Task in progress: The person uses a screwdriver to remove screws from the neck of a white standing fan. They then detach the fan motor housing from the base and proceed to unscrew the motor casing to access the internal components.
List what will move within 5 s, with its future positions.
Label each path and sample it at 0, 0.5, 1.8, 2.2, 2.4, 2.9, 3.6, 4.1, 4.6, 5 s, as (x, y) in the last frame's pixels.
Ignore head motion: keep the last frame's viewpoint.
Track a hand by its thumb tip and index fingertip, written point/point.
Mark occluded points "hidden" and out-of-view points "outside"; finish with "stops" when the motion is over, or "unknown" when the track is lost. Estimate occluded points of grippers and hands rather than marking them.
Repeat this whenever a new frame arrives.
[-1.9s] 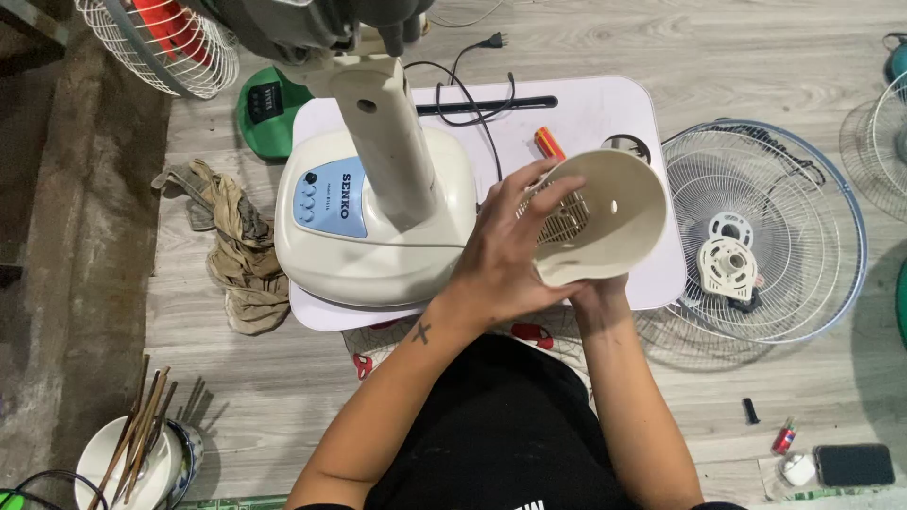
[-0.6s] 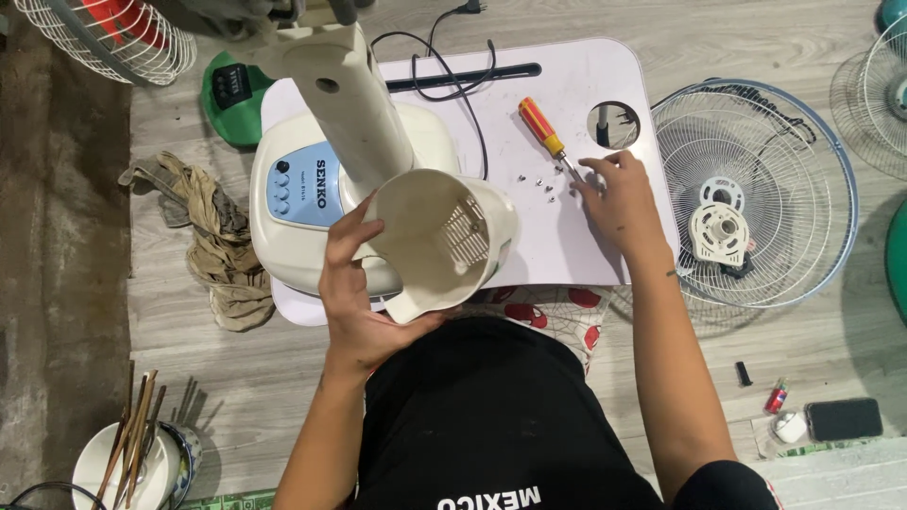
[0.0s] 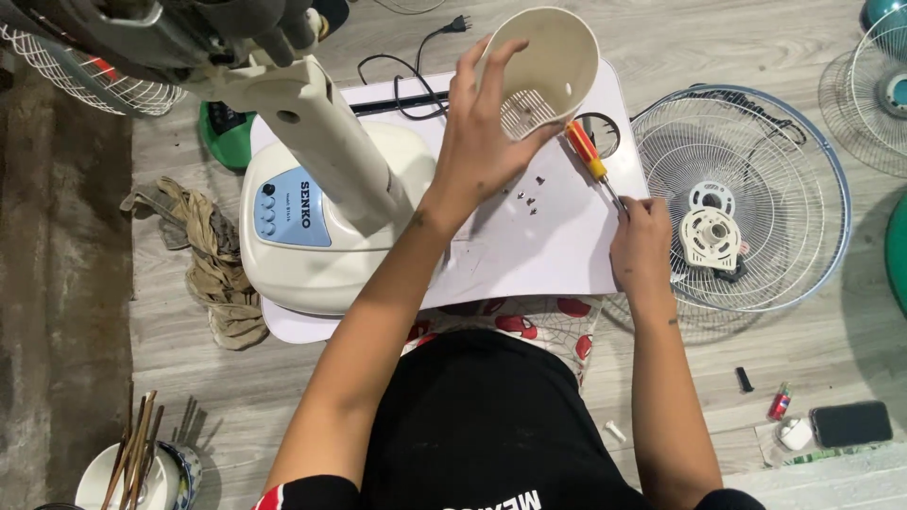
cream plastic motor cover: (539, 74) (635, 75) (657, 240) stops
red and yellow screwdriver: (601, 176) (601, 176) (601, 176) (602, 197) (603, 197) (642, 176) (515, 210) (471, 203) stops
white Senko fan with exposed motor: (333, 163) (333, 163) (333, 163) (331, 165) (311, 171) (318, 173) (304, 175) stops
left hand: (569, 133)/(527, 44) (624, 145)/(636, 42) (340, 146)/(281, 73) (363, 141)/(312, 87) (348, 135)/(282, 92) (338, 137)/(286, 76) (334, 124)/(234, 90) (328, 132)/(244, 88) (328, 142)/(244, 88) (333, 141)/(241, 92)
right hand: (623, 214)/(621, 199) (626, 173)/(690, 89) (703, 167)/(724, 141) (587, 150)/(606, 129) (592, 150)/(602, 140) (642, 118)/(656, 86) (551, 263)/(532, 194) (514, 253)/(487, 184) (513, 250)/(474, 183) (521, 238)/(476, 177)

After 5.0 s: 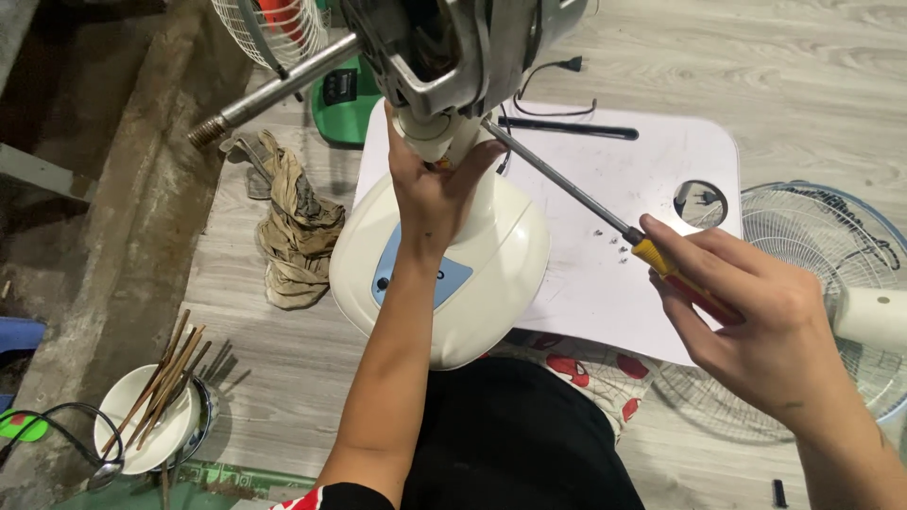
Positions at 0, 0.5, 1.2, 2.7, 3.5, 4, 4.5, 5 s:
red and yellow screwdriver: (635, 238) (632, 239) (654, 230) (652, 228) (658, 231) (662, 231) (662, 220) (659, 224)
left hand: (505, 150)/(439, 85) (498, 150)/(436, 83) (496, 145)/(440, 94) (498, 157)/(438, 97) (494, 169)/(444, 115) (494, 169)/(444, 112) stops
right hand: (662, 288)/(640, 217) (670, 299)/(640, 223) (669, 264)/(641, 216) (666, 277)/(657, 223) (688, 259)/(690, 258) (733, 300)/(836, 294) (760, 300)/outside (746, 286)/(882, 305)

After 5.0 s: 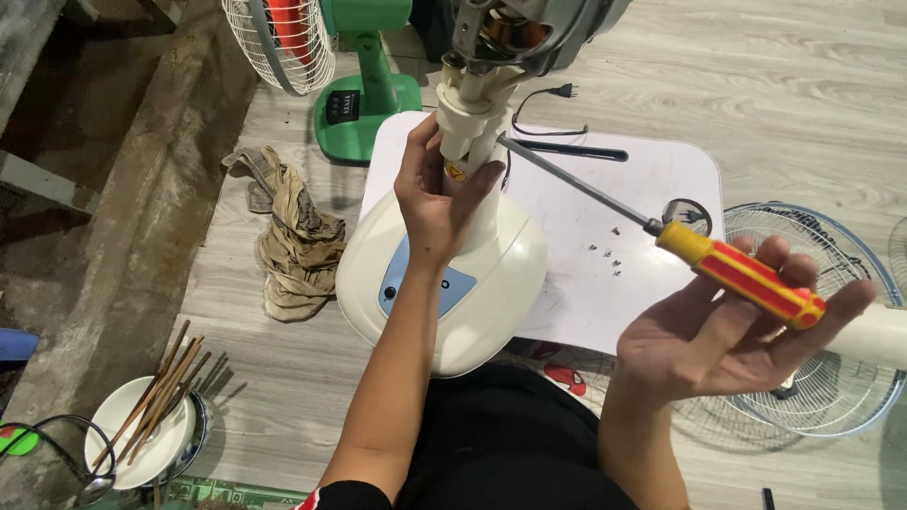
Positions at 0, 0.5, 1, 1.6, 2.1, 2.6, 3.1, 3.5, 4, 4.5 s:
left hand: (502, 172)/(458, 114) (446, 161)/(447, 114) (437, 138)/(448, 110) (444, 117)/(450, 98) (447, 120)/(452, 97) (450, 117)/(455, 102) (456, 117)/(465, 108) (449, 121)/(456, 100) (441, 122)/(449, 107) (445, 152)/(449, 121)
right hand: (742, 284)/(868, 296) (772, 336)/(847, 298) (754, 303)/(857, 304) (767, 349)/(832, 312) (744, 289)/(869, 299) (727, 291)/(837, 268) (737, 323)/(829, 289) (758, 321)/(831, 292) (741, 294)/(849, 286) (728, 265)/(671, 228)

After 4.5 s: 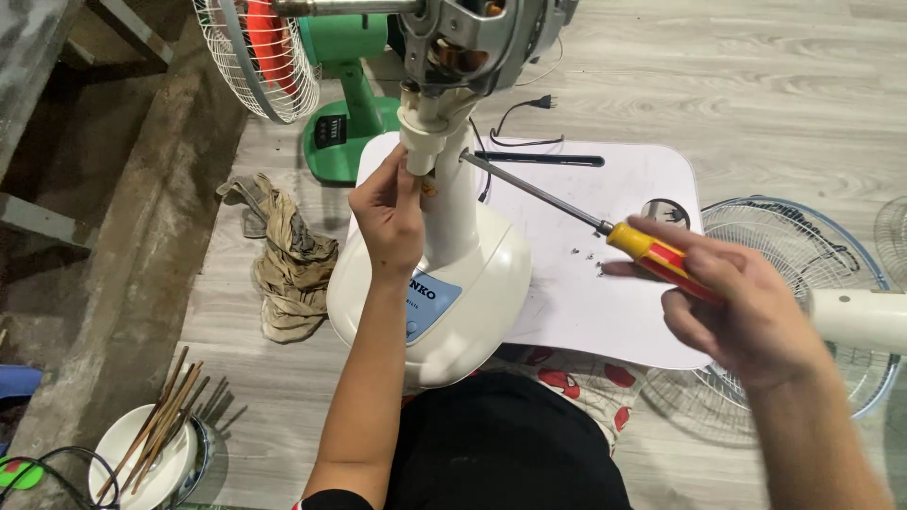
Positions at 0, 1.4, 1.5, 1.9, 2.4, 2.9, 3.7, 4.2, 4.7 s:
left hand: (412, 165)/(415, 136) (410, 145)/(416, 125) (412, 142)/(419, 124) (412, 141)/(420, 131) (406, 146)/(410, 123) (405, 156)/(410, 124) (410, 155)/(416, 130) (410, 145)/(417, 121) (427, 177)/(419, 128)
right hand: (685, 255)/(633, 224) (665, 256)/(677, 187) (655, 262)/(679, 187) (641, 259)/(660, 189) (655, 255)/(676, 197) (634, 266)/(651, 222) (643, 249)/(628, 205) (636, 254)/(644, 189) (623, 267)/(641, 193)

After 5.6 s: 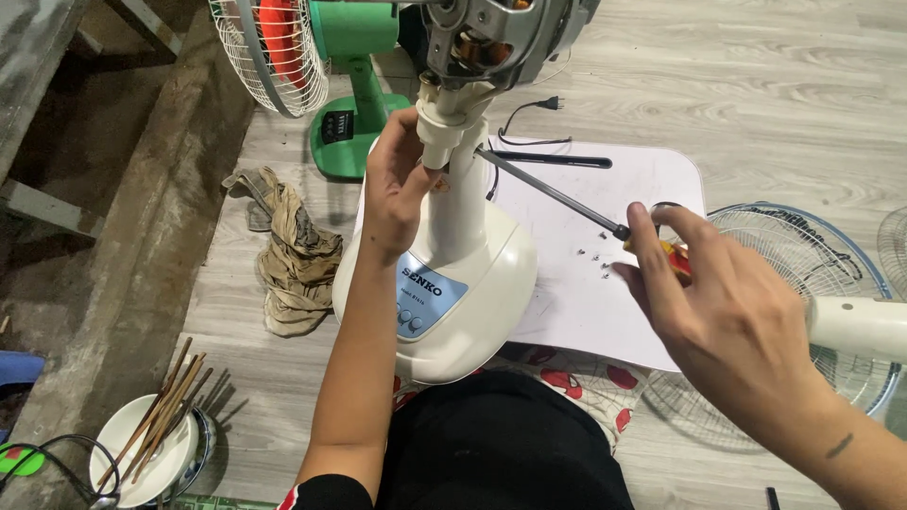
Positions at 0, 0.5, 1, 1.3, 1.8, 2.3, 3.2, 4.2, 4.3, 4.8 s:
red and yellow screwdriver: (624, 234) (613, 242) (606, 244) (603, 237) (617, 232) (618, 233) (622, 231) stops
left hand: (442, 165)/(444, 120) (485, 172)/(441, 118) (476, 170)/(437, 124) (472, 162)/(428, 118) (472, 169)/(430, 123) (474, 167)/(428, 121) (422, 164)/(420, 141) (423, 168)/(423, 145) stops
right hand: (633, 262)/(640, 197) (616, 269)/(632, 247) (710, 245)/(731, 252) (725, 280)/(779, 248) (703, 291)/(819, 289) (683, 286)/(813, 293) (733, 322)/(789, 283) (702, 278)/(815, 257) (729, 314)/(798, 277) (711, 285)/(829, 282)

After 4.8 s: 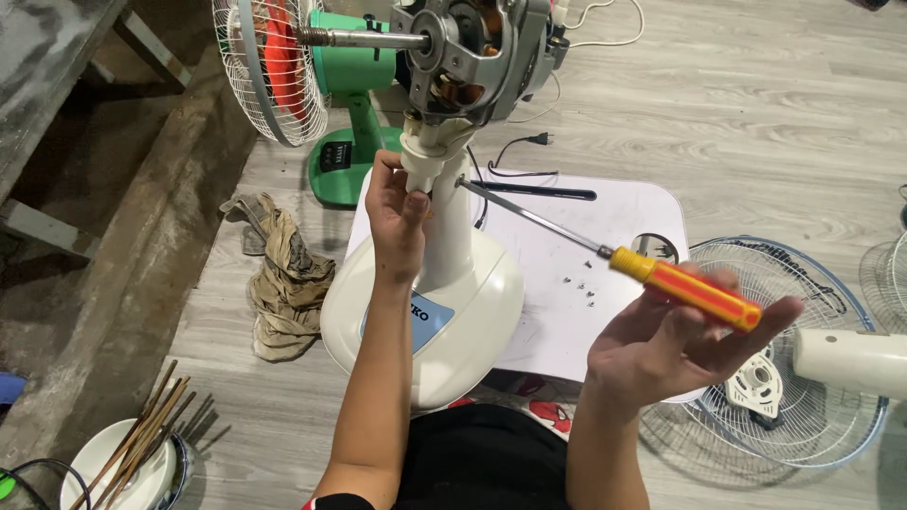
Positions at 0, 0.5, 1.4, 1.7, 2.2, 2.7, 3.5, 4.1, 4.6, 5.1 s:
red and yellow screwdriver: (608, 254) (610, 254) (607, 256) (612, 255) (685, 276) (619, 324) (556, 310) stops
white Senko fan with exposed motor: (444, 217) (444, 218) (442, 218) (444, 221) (443, 218) (438, 215) (429, 214) stops
left hand: (419, 197)/(419, 171) (463, 192)/(428, 172) (461, 192)/(426, 170) (466, 198)/(426, 171) (464, 186)/(427, 171) (454, 196)/(421, 165) (429, 200)/(415, 159) stops
right hand: (689, 309)/(798, 308) (693, 322)/(788, 306) (701, 334)/(779, 311) (714, 329)/(784, 302) (776, 300)/(798, 291) (661, 352)/(679, 340) (443, 182)/(448, 177) (445, 184)/(459, 167) (446, 182)/(446, 181) (452, 184)/(447, 200)

